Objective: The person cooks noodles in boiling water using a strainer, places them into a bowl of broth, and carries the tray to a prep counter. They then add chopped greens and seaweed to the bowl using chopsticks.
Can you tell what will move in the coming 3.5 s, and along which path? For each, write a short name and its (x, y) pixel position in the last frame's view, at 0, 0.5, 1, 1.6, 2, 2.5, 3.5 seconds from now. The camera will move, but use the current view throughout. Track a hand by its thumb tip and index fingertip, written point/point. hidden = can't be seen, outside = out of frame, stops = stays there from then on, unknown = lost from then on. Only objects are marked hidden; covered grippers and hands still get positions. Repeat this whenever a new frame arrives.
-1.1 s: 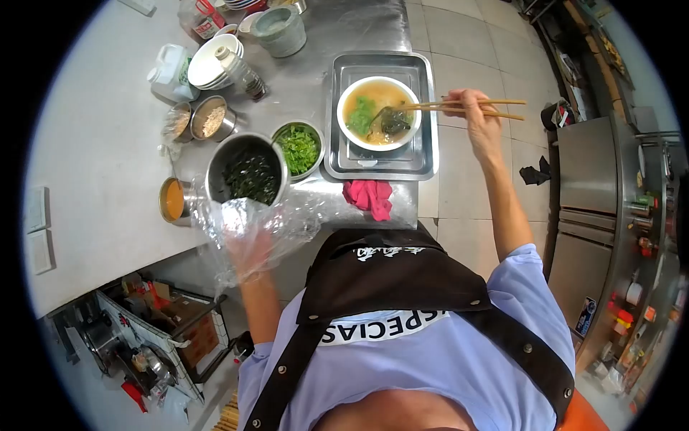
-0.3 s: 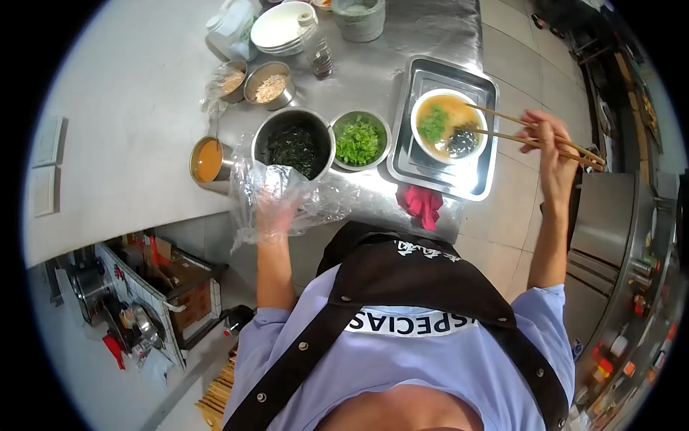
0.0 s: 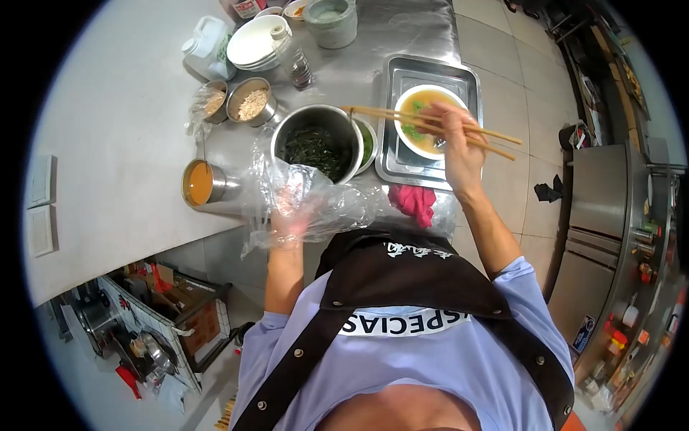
long wooden chopsticks: (433, 125) (417, 138) (461, 146) (530, 121) (505, 129) (494, 115) (410, 130)
steel pot of seaweed: (317, 145) (340, 142) (368, 143) (380, 145) (308, 167) (265, 171) (256, 162)
clear plastic wrap: (307, 205) (323, 200) (346, 201) (353, 201) (306, 224) (265, 212) (250, 208)
clump of seaweed strands: hidden hidden (380, 154) (462, 104) (463, 125) (446, 134) hidden
left hand: (289, 185)/(295, 173) (305, 175)/(312, 168) (339, 178)/(334, 165) (348, 178)/(343, 162) (279, 218)/(287, 198) (246, 202)/(254, 188) (229, 194)/(225, 184)
right hand: (452, 111)/(432, 104) (428, 118)/(409, 117) (475, 124)/(455, 124) (573, 125)/(554, 115) (494, 120)/(487, 114) (502, 98)/(486, 92) (426, 109)/(413, 112)

